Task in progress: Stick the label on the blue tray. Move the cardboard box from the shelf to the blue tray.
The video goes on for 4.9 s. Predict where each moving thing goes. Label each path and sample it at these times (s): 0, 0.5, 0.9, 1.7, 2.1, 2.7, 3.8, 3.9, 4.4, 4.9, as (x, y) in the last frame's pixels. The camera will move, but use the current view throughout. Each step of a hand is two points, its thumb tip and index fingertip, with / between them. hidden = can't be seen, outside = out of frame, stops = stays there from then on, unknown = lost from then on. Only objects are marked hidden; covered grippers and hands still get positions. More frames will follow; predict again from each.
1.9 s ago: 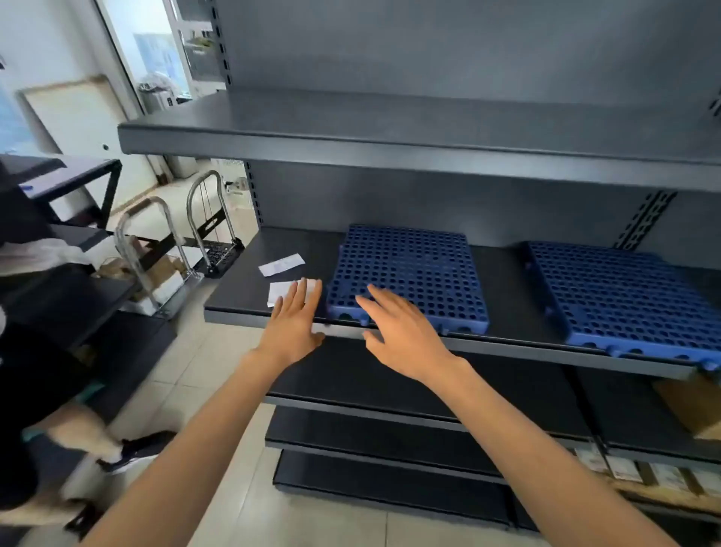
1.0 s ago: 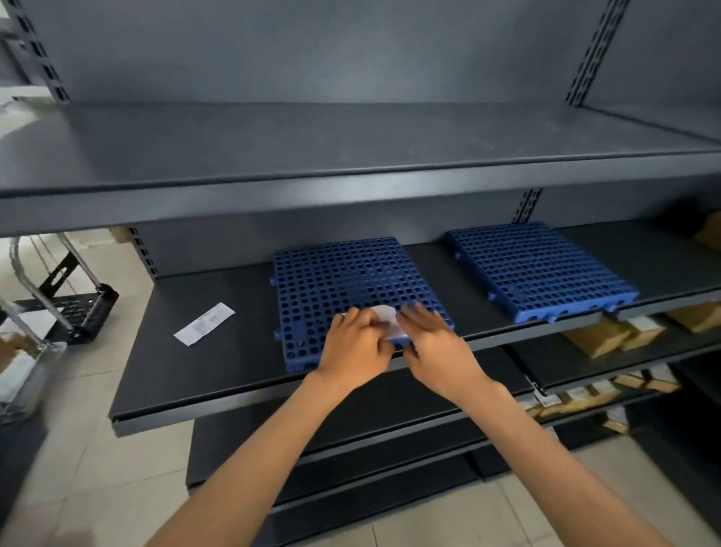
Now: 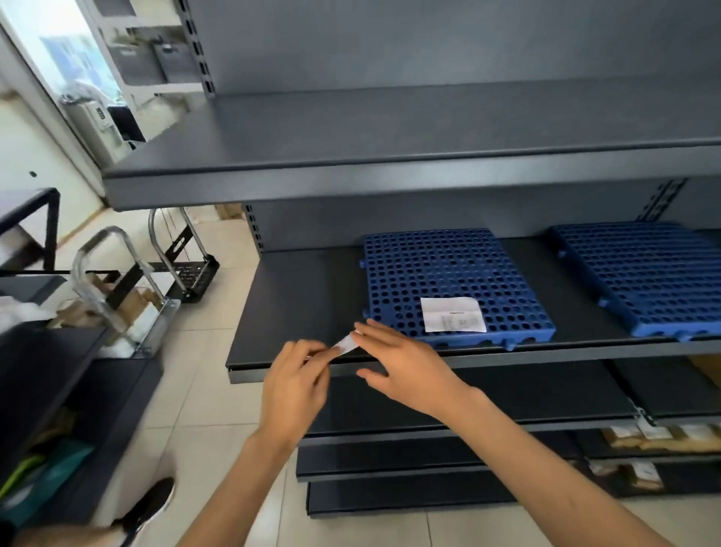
narrow white paper label: (347, 344) (611, 333) outside (650, 317) stops
cardboard box with white label: hidden outside outside outside outside outside outside outside (662, 322) (461, 264)
left hand: (322, 362)/(336, 347) (604, 346)/(618, 337) (718, 330)/outside outside outside outside outside outside outside (498, 299)/(497, 261)
right hand: (361, 368)/(351, 328) (654, 363)/(639, 344) outside outside outside outside outside outside outside (509, 295)/(509, 243)

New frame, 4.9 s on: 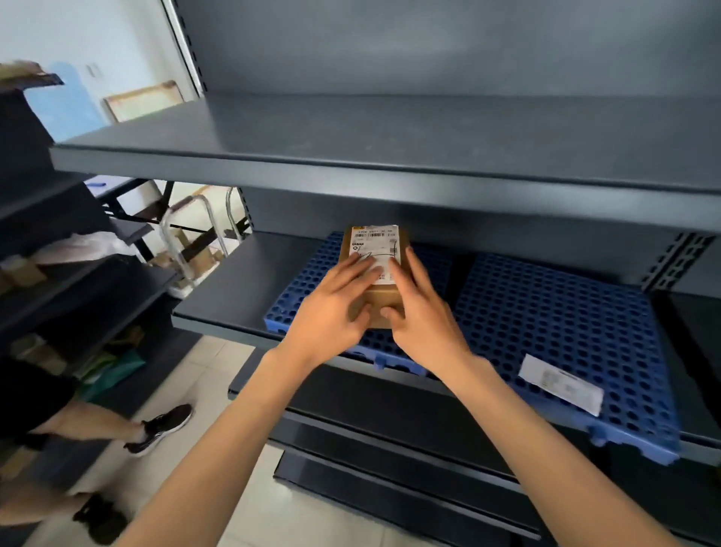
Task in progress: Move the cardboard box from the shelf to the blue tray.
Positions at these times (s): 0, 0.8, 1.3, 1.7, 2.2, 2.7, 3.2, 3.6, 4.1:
cardboard box with white label: (374, 271) (346, 246) stops
cardboard box with yellowish taped label: outside outside outside outside outside outside outside outside (642, 442)
left hand: (364, 307)/(374, 270) (425, 330)/(447, 319) (504, 384)/(518, 372) outside outside outside outside outside (649, 508)/(590, 420)
right hand: (385, 307)/(391, 255) (463, 352)/(478, 317) (576, 425)/(624, 376) outside outside outside outside outside (677, 502)/(688, 418)

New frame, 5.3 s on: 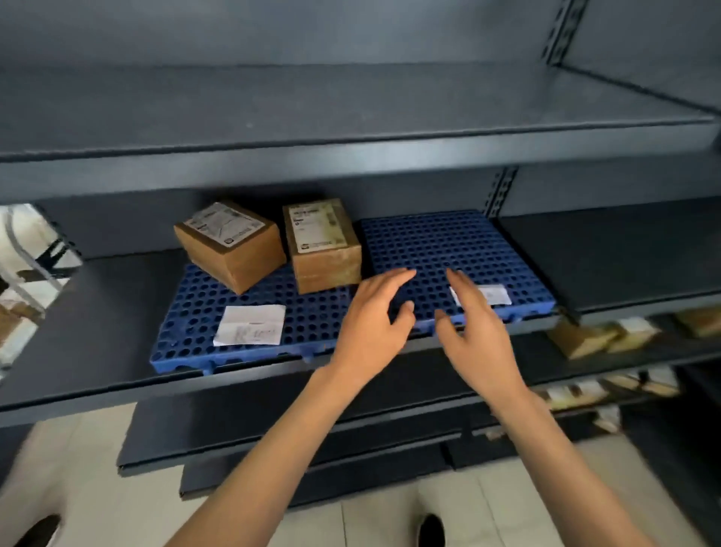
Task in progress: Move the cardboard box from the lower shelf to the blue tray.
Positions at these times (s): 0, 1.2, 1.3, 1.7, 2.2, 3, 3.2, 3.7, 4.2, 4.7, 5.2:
small box with orange-cornered label: (632, 379) (632, 379) (632, 379) (632, 379) (632, 379) (632, 368) (637, 371) (700, 421) (693, 420) (567, 346) (444, 236)
small box with white barcode label: (667, 381) (667, 381) (667, 381) (667, 381) (667, 381) (664, 371) (668, 377) outside outside (657, 336) (486, 223)
left hand: (413, 300)/(414, 266) outside outside outside (692, 406)/(678, 385) (646, 390)/(629, 366) (651, 394)/(635, 369) outside/(704, 416) outside/(706, 420) (616, 393)/(566, 350) (477, 251)/(427, 217)
right hand: (436, 311)/(449, 268) outside outside outside outside (654, 381)/(665, 366) (660, 390)/(667, 372) outside outside (668, 400)/(658, 318) (489, 247)/(494, 204)

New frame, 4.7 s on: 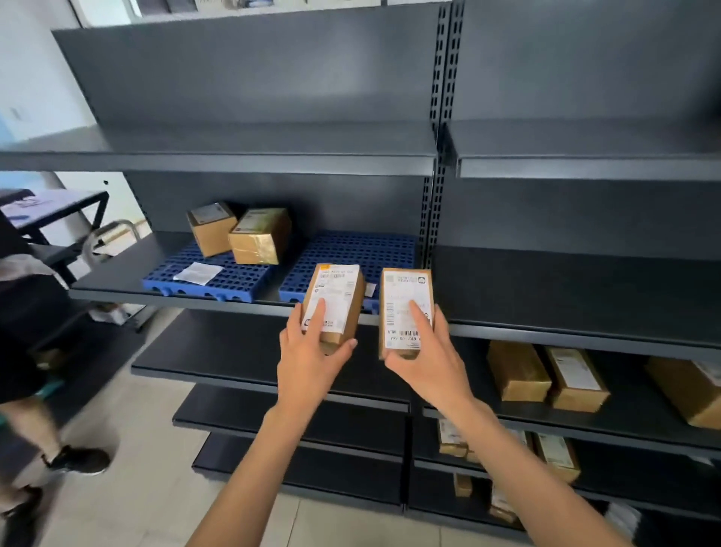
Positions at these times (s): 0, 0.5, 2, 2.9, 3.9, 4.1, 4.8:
small box with orange-cornered label: (333, 302) (328, 236) hidden hidden hidden hidden (335, 248)
small box with white barcode label: (406, 311) (368, 234) hidden hidden hidden hidden (377, 247)
small narrow labelled box: hidden hidden hidden (577, 488) (609, 543) outside (593, 367)
small white-labelled box: (622, 521) (622, 521) (622, 521) (619, 524) outside outside (697, 371)
left hand: (352, 340)/(316, 298) (341, 247)/(316, 220) outside/(619, 542) (566, 515)/(559, 487) outside/(597, 535) outside/(635, 540) (573, 388)/(562, 352)
right hand: (384, 353)/(415, 300) (357, 247)/(378, 219) outside (603, 536)/(624, 529) outside outside (659, 400)/(700, 368)

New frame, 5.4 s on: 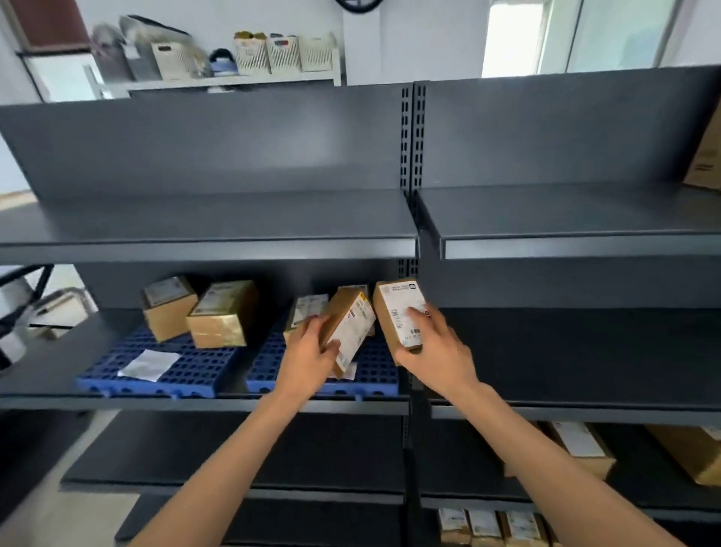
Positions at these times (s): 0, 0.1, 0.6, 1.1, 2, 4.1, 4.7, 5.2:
small narrow labelled box: (346, 327) (321, 305) (295, 301) stops
small white-labelled box: (402, 317) (383, 301) (359, 292) (364, 298) stops
small plain brown box: outside outside outside outside outside hidden (294, 279) (294, 284)
small box with long white label: outside outside outside outside outside hidden (353, 280) (354, 284)
left hand: (336, 342)/(329, 315) (308, 312)/(300, 294) (277, 276)/(280, 272) (450, 341)/(454, 329) outside unknown
right hand: (395, 351)/(410, 309) (376, 332)/(390, 294) (353, 288)/(370, 266) (525, 377)/(534, 352) outside unknown

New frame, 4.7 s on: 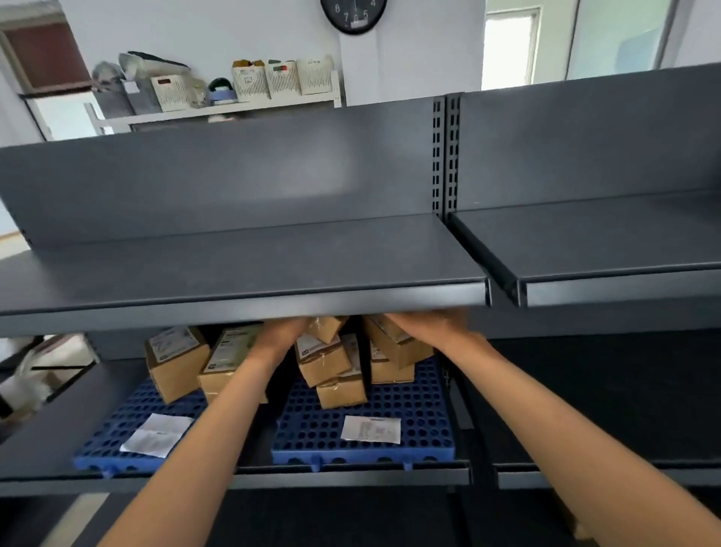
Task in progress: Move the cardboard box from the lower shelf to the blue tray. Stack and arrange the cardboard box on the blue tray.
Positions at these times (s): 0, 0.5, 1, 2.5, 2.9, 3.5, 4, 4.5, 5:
brown taped cardboard box: (588, 502) (588, 502) (588, 502) (588, 502) (603, 516) (579, 519) outside outside (134, 375)
taped cardboard box with white label: (664, 504) (664, 504) (664, 504) (664, 504) (663, 523) (632, 512) outside outside (219, 360)
left hand: (328, 298)/(312, 287) (306, 296)/(299, 285) (344, 418)/(354, 402) outside/(617, 494) (641, 497)/(624, 503) (637, 522)/(573, 489) outside outside (124, 389)/(97, 362)
right hand: (409, 270)/(384, 276) (389, 305)/(407, 304) (444, 454)/(471, 421) outside (661, 515)/(672, 484) (649, 531)/(645, 502) outside outside (190, 390)/(221, 342)

